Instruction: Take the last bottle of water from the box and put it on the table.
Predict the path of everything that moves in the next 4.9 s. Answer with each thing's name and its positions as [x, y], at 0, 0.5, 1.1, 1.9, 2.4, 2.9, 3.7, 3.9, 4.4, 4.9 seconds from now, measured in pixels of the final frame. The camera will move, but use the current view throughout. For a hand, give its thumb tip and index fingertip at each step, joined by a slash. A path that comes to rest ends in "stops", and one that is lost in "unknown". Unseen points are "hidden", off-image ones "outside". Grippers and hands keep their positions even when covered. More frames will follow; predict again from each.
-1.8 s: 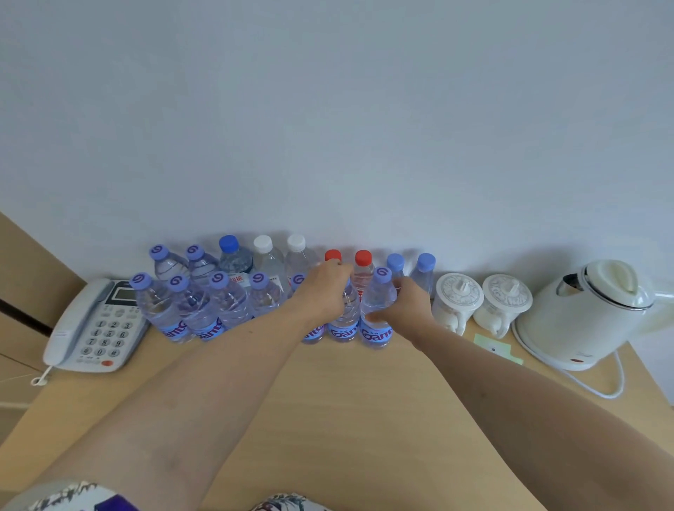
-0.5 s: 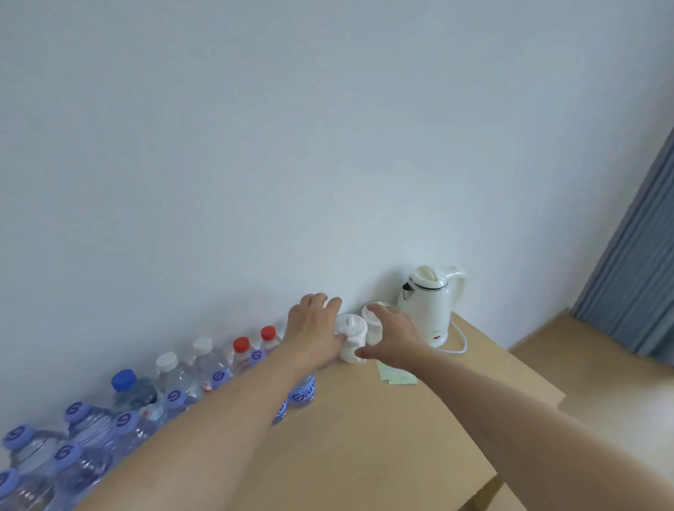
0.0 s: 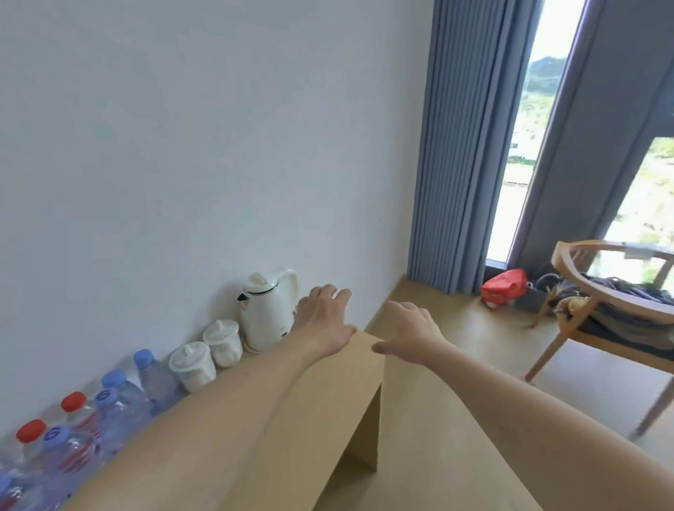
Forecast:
left hand: [355, 323]/[346, 289] [621, 325]/[604, 289] outside outside outside outside outside outside outside outside
right hand: [370, 345]/[384, 298] [620, 351]/[635, 309] outside outside outside outside outside outside outside outside

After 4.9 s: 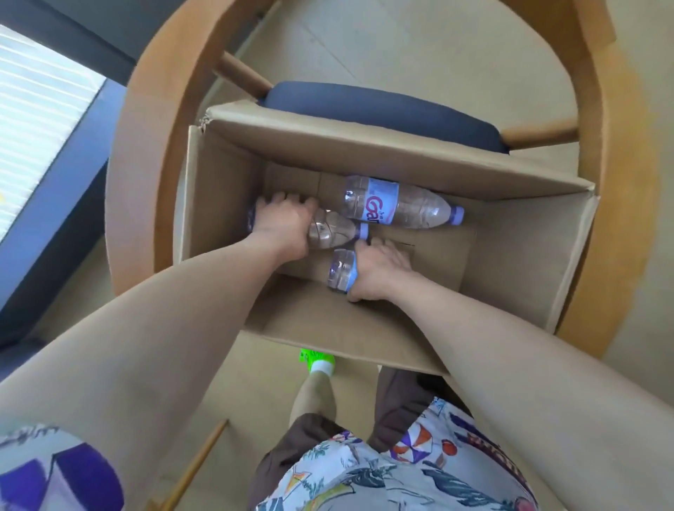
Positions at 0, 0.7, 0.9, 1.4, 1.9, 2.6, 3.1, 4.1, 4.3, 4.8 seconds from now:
water bottle with colorful label: [311, 225] [271, 230] [163, 235] hidden hidden outside outside outside outside outside
water bottle with blue label: [369, 274] [380, 286] [317, 332] hidden hidden outside outside outside outside outside
left hand: [297, 243]/[305, 213] [295, 267]/[276, 238] [206, 294]/[203, 239] unknown
right hand: [352, 296]/[359, 257] [336, 277]/[376, 226] [243, 290]/[311, 215] unknown

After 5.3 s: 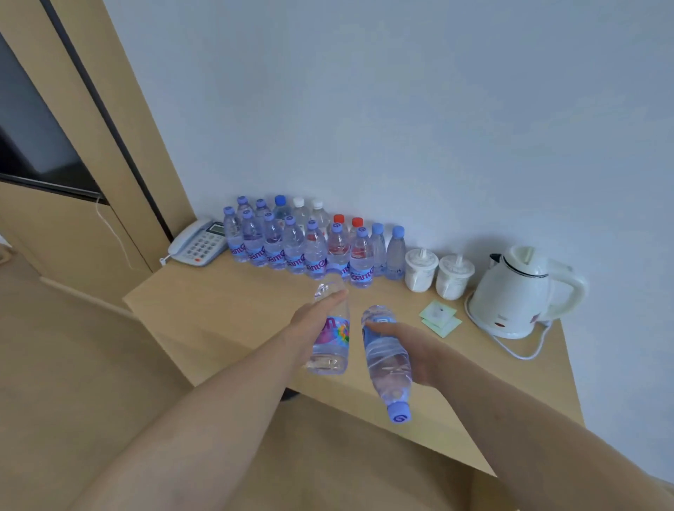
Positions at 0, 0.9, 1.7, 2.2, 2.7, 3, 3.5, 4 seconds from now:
water bottle with colorful label: [330, 325] [336, 288] [337, 291] [338, 290] [335, 290] [328, 281] [270, 269] [215, 267]
water bottle with blue label: [386, 360] [380, 308] [382, 271] [387, 270] stops
left hand: [349, 289]/[337, 305] [348, 267]/[343, 271] [352, 270]/[347, 273] [352, 267]/[348, 273] [349, 266]/[343, 270] [342, 256]/[332, 262] [281, 250]/[268, 247] [216, 249]/[213, 247]
right hand: [366, 328]/[373, 343] [373, 284]/[368, 292] [390, 262]/[385, 256] [375, 254]/[392, 252] [377, 248]/[394, 250] [353, 279]/[360, 279] [292, 259]/[300, 252] [227, 256]/[232, 253]

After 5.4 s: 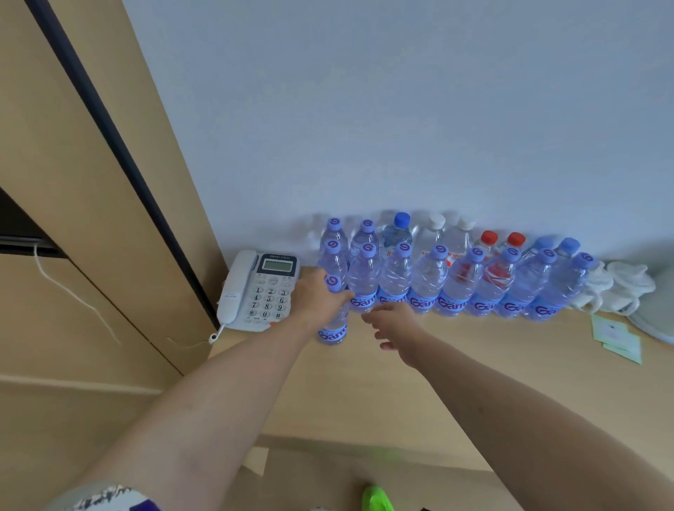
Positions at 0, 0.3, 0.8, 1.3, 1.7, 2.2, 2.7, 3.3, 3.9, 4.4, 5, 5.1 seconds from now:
water bottle with colorful label: [333, 312] [333, 307] [325, 299] stops
left hand: [353, 292]/[330, 287] [358, 289]/[327, 274] [424, 327]/[411, 283] outside unknown
right hand: [363, 317]/[369, 318] [374, 314]/[379, 316] [443, 355]/[460, 328] outside unknown

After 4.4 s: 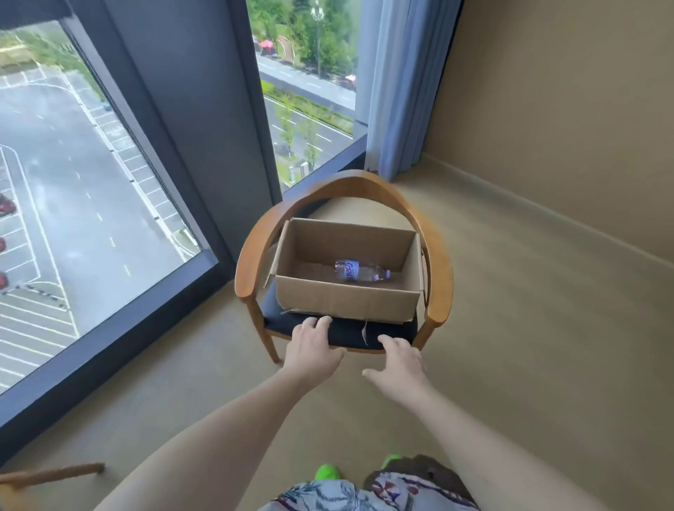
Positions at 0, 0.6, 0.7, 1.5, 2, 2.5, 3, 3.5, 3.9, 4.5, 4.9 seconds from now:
water bottle with blue label: [362, 273] [362, 273] [362, 273] [364, 276] [346, 272] [251, 218] outside hidden hidden hidden hidden
left hand: [341, 346]/[327, 316] [331, 254]/[321, 240] [333, 254]/[324, 243] [327, 279]/[318, 275] [324, 249]/[316, 241] [210, 220]/[187, 205] outside unknown
right hand: [362, 367]/[380, 336] [344, 255]/[357, 250] [343, 254]/[355, 254] [352, 257]/[354, 261] [337, 264]/[344, 256] [234, 215]/[237, 205] outside unknown

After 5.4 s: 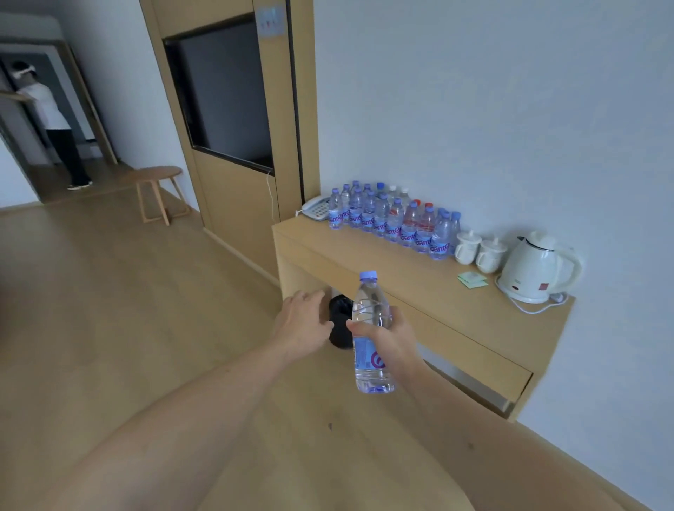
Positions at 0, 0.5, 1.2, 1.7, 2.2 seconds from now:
water bottle with blue label: [373, 334] [339, 251] [310, 220] [337, 212] [345, 210]
left hand: [329, 321]/[321, 297] [314, 255]/[308, 243] [291, 216]/[292, 209] [311, 208]/[313, 203] [318, 207]/[320, 204]
right hand: [348, 324]/[368, 316] [334, 227]/[338, 243] [306, 205]/[315, 214] [332, 205]/[344, 208] [339, 206]/[352, 208]

